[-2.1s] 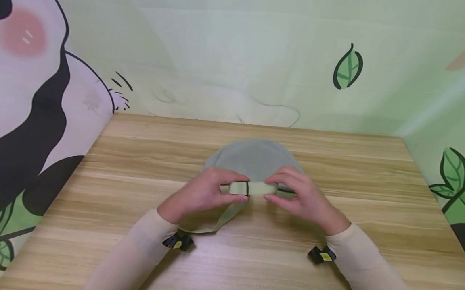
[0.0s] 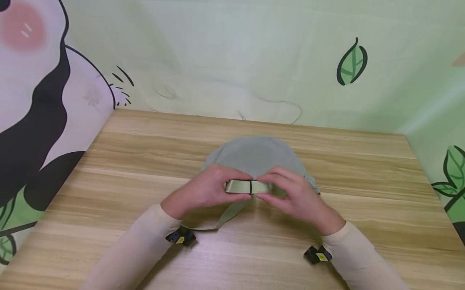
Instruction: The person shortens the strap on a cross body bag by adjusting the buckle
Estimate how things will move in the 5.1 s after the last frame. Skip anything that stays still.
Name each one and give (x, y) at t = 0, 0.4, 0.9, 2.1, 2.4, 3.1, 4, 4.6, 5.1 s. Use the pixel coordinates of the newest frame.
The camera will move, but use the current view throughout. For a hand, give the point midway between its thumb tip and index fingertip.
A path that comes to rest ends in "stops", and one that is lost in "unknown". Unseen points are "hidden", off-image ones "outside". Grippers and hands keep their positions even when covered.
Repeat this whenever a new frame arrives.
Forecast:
left hand: (248, 187) (247, 185) (244, 186) (250, 192) (248, 188) (245, 184) (237, 181) (228, 178) (220, 179)
right hand: (253, 186) (253, 186) (250, 187) (254, 186) (256, 183) (261, 183) (264, 180) (269, 177) (272, 178)

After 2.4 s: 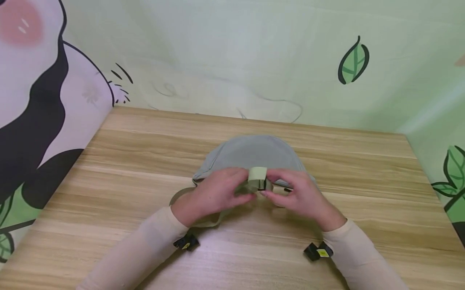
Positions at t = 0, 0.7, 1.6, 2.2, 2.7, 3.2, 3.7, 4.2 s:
left hand: (247, 187) (245, 183) (237, 180) (228, 177) (220, 178) (216, 176) (210, 176) (241, 180)
right hand: (256, 182) (261, 182) (264, 179) (269, 176) (272, 178) (273, 177) (278, 178) (264, 179)

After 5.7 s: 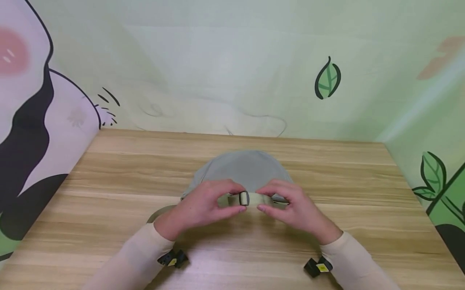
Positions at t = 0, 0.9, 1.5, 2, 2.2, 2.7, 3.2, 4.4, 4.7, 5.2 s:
grey cross body bag with green strap: (242, 176) (241, 175) (242, 175) (241, 171) (239, 169) (234, 166) (233, 165) (226, 164) stops
left hand: (242, 199) (244, 200) (240, 194) (243, 190) (244, 189) (244, 186) (238, 183) (248, 185) (248, 185) (244, 188)
right hand: (253, 199) (246, 198) (252, 195) (252, 190) (250, 187) (245, 181) (253, 185) (248, 182) (248, 182) (254, 185)

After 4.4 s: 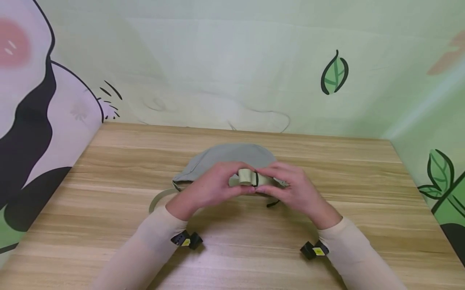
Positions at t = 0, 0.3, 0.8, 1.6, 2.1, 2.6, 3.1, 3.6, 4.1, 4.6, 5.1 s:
left hand: (252, 181) (252, 182) (247, 184) (229, 180) (224, 179) (221, 179) (255, 183) (248, 182) (252, 183) stops
right hand: (252, 178) (251, 179) (257, 181) (265, 182) (268, 181) (270, 181) (259, 181) (265, 185) (264, 185) stops

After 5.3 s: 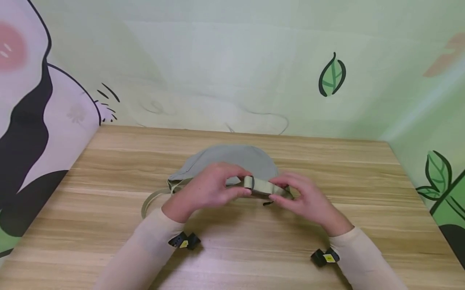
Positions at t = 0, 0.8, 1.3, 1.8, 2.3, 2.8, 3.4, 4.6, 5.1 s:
left hand: (248, 185) (251, 187) (255, 187) (252, 185) (252, 187) (254, 187) (249, 185) (228, 182) (253, 187)

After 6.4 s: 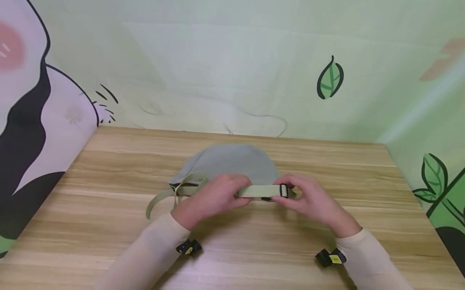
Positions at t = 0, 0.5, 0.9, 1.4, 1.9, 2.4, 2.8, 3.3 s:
grey cross body bag with green strap: (229, 167) (231, 167) (233, 168) (237, 169) (242, 171) (246, 171) (249, 170) (251, 169)
left hand: (247, 192) (242, 192) (240, 192) (236, 192) (232, 193) (232, 186) (231, 186) (228, 184)
right hand: (268, 190) (272, 189) (275, 190) (280, 189) (286, 187) (288, 184) (292, 182) (295, 181)

